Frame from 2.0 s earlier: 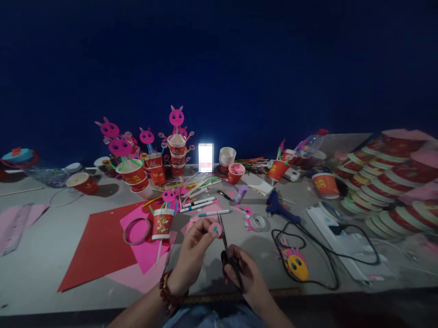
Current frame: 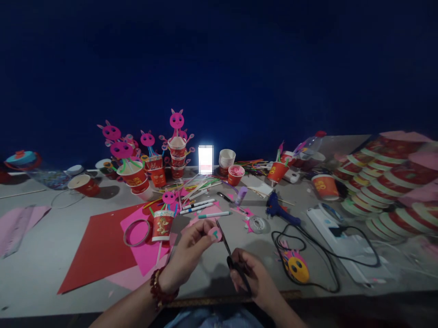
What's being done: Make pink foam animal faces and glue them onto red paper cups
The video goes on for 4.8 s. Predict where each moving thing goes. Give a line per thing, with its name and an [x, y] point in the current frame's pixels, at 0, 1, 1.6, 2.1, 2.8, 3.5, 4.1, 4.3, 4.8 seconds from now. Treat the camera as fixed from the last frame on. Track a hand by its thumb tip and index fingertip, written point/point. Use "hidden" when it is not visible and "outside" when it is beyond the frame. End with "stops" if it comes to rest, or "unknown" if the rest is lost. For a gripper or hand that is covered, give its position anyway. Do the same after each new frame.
black-handled scissors: [229, 253] [231, 257] [233, 259] [235, 260] [239, 262] [240, 263] [242, 263] [241, 261] [247, 238]
small pink circle cutout: [215, 234] [213, 237] [212, 239] [210, 240] [209, 244] [209, 246] [208, 248] [208, 247] [216, 247]
left hand: [217, 234]/[213, 241] [217, 235]/[210, 241] [217, 239]/[209, 243] [216, 238]/[207, 245] [217, 243]/[202, 247] [216, 247]/[207, 250] [217, 248]/[213, 253] [216, 248]/[209, 252] [222, 247]/[211, 249]
right hand: [228, 269]/[237, 272] [227, 275]/[241, 272] [229, 277]/[244, 272] [230, 279]/[245, 273] [235, 280]/[251, 273] [239, 281]/[254, 273] [239, 284]/[257, 270] [239, 278]/[258, 269] [231, 253]/[236, 239]

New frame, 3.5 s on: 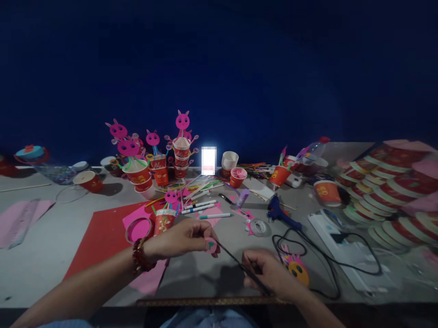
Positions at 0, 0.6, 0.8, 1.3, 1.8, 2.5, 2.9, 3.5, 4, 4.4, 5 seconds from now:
black-handled scissors: [241, 264] [243, 264] [242, 262] [248, 239] [240, 231] [244, 233] [236, 228] [245, 233] stops
small pink circle cutout: [211, 245] [211, 247] [211, 246] [218, 246] [220, 243] [221, 237] [222, 243] [221, 237] stops
left hand: [219, 247]/[209, 249] [219, 248]/[215, 252] [219, 247]/[211, 251] [224, 247]/[213, 249] [223, 246]/[217, 246] [221, 234]/[219, 241] [223, 241]/[221, 246] [222, 235]/[221, 240] [216, 234]/[218, 239] [222, 237]/[221, 239] [221, 235]/[220, 239]
right hand: [239, 282]/[255, 275] [240, 284]/[258, 272] [239, 279]/[258, 271] [233, 254]/[237, 240] [223, 246]/[232, 237] [222, 240]/[233, 236] [221, 244]/[227, 231] [225, 233]/[233, 229] stops

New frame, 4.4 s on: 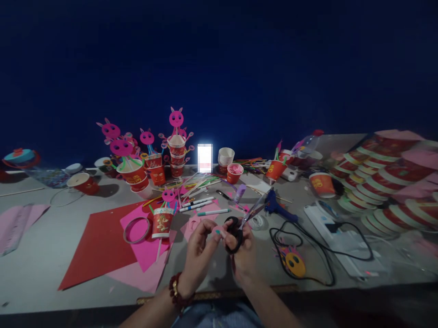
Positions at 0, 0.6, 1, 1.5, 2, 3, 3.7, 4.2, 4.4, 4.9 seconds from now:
black-handled scissors: [240, 227] [241, 227] [241, 226] [236, 242] stops
small pink circle cutout: [218, 232] [218, 233] [217, 232] [207, 226] [216, 236] hidden [218, 249] stops
small pink circle cutout: hidden hidden hidden hidden [211, 236] hidden [202, 253] stops
left hand: [219, 232]/[218, 234] [218, 230]/[217, 235] [216, 230]/[217, 234] [208, 227]/[205, 229] [215, 237]/[211, 241] [198, 252]/[202, 255] [184, 255]/[190, 252] [183, 244]/[185, 242] [181, 240]/[186, 239] [186, 248]/[195, 244]
right hand: [222, 231]/[230, 222] [221, 231]/[230, 223] [222, 229]/[228, 223] [243, 250]/[243, 242] [223, 238]/[225, 237] [227, 259]/[218, 258] [267, 249]/[260, 240] [261, 228]/[257, 224] [251, 223]/[247, 213] [211, 204]/[204, 203]

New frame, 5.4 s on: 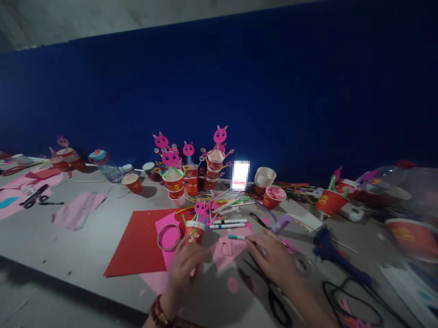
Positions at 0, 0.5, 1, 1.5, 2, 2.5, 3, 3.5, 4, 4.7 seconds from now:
roll of double-sided tape: [169, 237] [181, 235] [235, 258] [236, 257] [236, 258] [234, 259] [233, 259] [237, 274] [212, 283] [211, 296]
left hand: [196, 257]/[205, 252] [179, 250]/[182, 248] [237, 280]/[240, 286] [238, 279]/[243, 281] [240, 278]/[244, 280] [236, 277]/[243, 278] [233, 277]/[240, 278] [232, 276]/[235, 277] [214, 309]/[221, 308] [214, 319]/[220, 321]
right hand: [249, 243]/[244, 243] [258, 271]/[252, 260] [253, 284]/[252, 273] [257, 277]/[255, 272] [256, 277]/[256, 274] [253, 281]/[255, 274] [248, 276]/[249, 280] [250, 287]/[249, 293] [241, 283]/[243, 287] [235, 281]/[238, 285]

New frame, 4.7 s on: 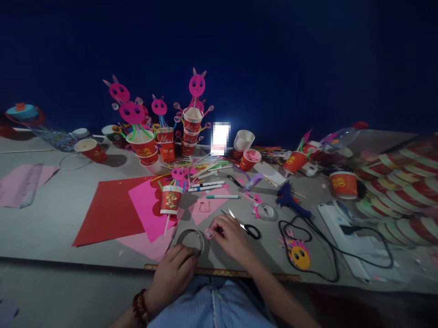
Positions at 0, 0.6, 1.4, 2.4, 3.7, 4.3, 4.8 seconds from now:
roll of double-sided tape: [190, 244] [189, 243] [189, 243] [217, 225] [218, 225] [187, 229] [188, 230]
left hand: [192, 259]/[197, 260] [192, 259]/[198, 258] [193, 258]/[199, 257] [217, 243]/[224, 230] [216, 245]/[228, 232] [191, 247]/[201, 235] [190, 246]/[201, 237]
right hand: [211, 230]/[213, 233] [211, 233]/[211, 233] [209, 236]/[210, 229] [231, 238]/[227, 233] [231, 239]/[232, 245] [233, 232]/[233, 236] [228, 229]/[229, 235]

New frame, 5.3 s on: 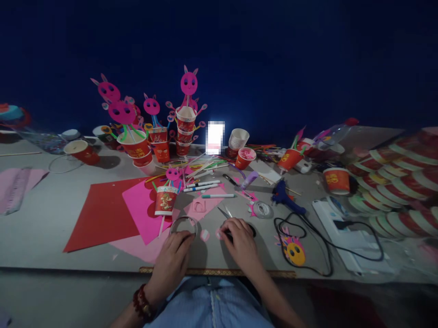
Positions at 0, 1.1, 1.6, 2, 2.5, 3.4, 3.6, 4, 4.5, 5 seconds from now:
small pink circle cutout: [220, 233] [216, 223] [215, 207] stops
left hand: [185, 247]/[196, 237] [215, 219]/[214, 226] [214, 209]/[214, 214] [214, 211]/[211, 218] [214, 209]/[211, 216] [213, 210]/[211, 215] [212, 211]/[213, 217] [212, 213]/[215, 217] [213, 211]/[213, 217] [215, 209]/[211, 212]
right hand: [222, 231]/[222, 234] [224, 224]/[220, 224] [216, 210]/[221, 216] [220, 208]/[226, 218] [220, 206]/[221, 214] [221, 210]/[218, 210] [219, 211]/[216, 212] [221, 212]/[216, 214] [229, 202]/[228, 206] [225, 211]/[222, 210]

